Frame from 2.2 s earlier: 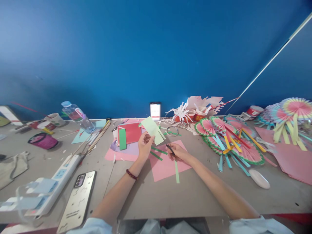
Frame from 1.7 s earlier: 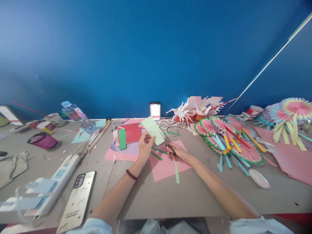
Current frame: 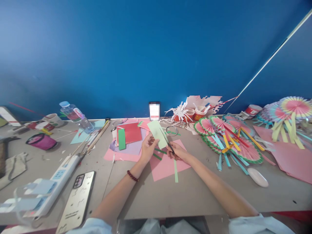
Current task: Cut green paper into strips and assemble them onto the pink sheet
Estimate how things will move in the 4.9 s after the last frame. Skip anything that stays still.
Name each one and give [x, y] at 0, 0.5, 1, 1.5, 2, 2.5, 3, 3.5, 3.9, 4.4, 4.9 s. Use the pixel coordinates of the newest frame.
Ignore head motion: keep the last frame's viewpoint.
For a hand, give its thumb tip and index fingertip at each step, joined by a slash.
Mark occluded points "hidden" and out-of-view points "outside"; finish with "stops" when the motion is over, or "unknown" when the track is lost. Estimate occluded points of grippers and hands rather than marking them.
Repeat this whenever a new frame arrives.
left hand: [159, 139]/[157, 137] [160, 139]/[157, 137] [159, 139]/[156, 137] [159, 140]/[156, 137] [159, 139]/[156, 138] [158, 139]/[156, 137] [159, 139]/[156, 137] [160, 140]/[157, 136] [161, 141]/[159, 137] [163, 143]/[162, 139] [164, 144]/[163, 141]

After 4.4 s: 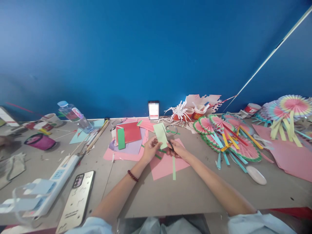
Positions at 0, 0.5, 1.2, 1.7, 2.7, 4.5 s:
light green paper sheet: [161, 135] [162, 137] [162, 138] [162, 138] [163, 139] [134, 129]
black-handled scissors: [171, 146] [171, 146] [171, 146] [171, 146] [170, 144] [176, 132]
left hand: [162, 142]/[161, 139] [163, 143]/[162, 140] [163, 143]/[162, 139] [163, 143]/[162, 139] [164, 144]/[163, 141] [134, 134]/[129, 127]
right hand: [164, 143]/[168, 146] [164, 143]/[167, 145] [164, 143]/[167, 145] [164, 143]/[167, 146] [164, 142]/[168, 145] [174, 133]/[174, 139]

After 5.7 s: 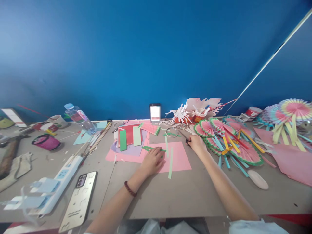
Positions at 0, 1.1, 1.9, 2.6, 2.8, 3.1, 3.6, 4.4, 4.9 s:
light green paper strip: [171, 163] [165, 149] [163, 145] [167, 139] stops
light green paper strip: [167, 144] [166, 133] [166, 136] stops
left hand: [164, 160]/[165, 154] [160, 158]/[164, 150] [160, 157]/[164, 149] [159, 156]/[161, 153] [159, 157]/[162, 150] [159, 157]/[162, 149] [159, 156]/[164, 150] [160, 145]/[162, 146] [160, 140]/[159, 143]
right hand: [188, 142]/[188, 143] [167, 143]/[164, 140] [165, 145]/[163, 145] [169, 147]/[167, 150] [168, 147]/[167, 150] [167, 149]/[167, 150] [165, 147]/[164, 148] [170, 139]/[168, 138] [174, 133]/[172, 135]

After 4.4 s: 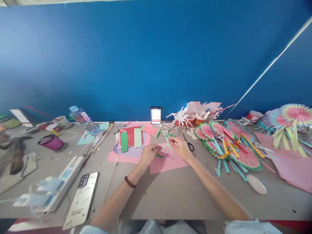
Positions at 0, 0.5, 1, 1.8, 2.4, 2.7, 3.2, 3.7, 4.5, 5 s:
dark green paper strip: [157, 148] [157, 149] [156, 149] [160, 150] hidden hidden hidden [162, 155] [155, 145] [157, 144]
thin tape roll: [174, 133] [173, 133] [174, 133] [166, 137] [166, 140] [165, 139] [166, 138] [168, 140] [172, 145] [172, 154]
left hand: [161, 147]/[162, 149] [160, 143]/[159, 145] [159, 146]/[160, 148] [162, 148]/[165, 149] [165, 153]/[168, 153] [164, 152]/[167, 153] [164, 152]/[166, 152] [165, 153]/[168, 153] [155, 142]/[155, 144] [153, 140]/[153, 142]
right hand: [170, 141]/[168, 141] [175, 136]/[173, 137] [174, 135]/[171, 135] [170, 140]/[169, 140] [168, 147]/[166, 145] [168, 146]/[167, 145] [168, 146]/[166, 146] [169, 145]/[168, 143] [172, 143]/[173, 144] [172, 144]/[172, 148]

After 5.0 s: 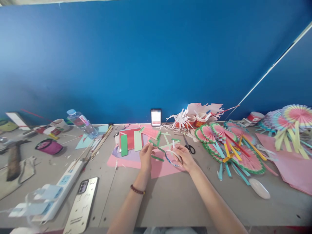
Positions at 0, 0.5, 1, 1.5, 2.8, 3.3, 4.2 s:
dark green paper strip: [157, 147] [160, 152] [161, 152] stops
left hand: [153, 144]/[153, 145] [162, 148]/[161, 148] [164, 149]/[165, 151] stops
right hand: [174, 148]/[174, 151] [165, 152]/[168, 155] stops

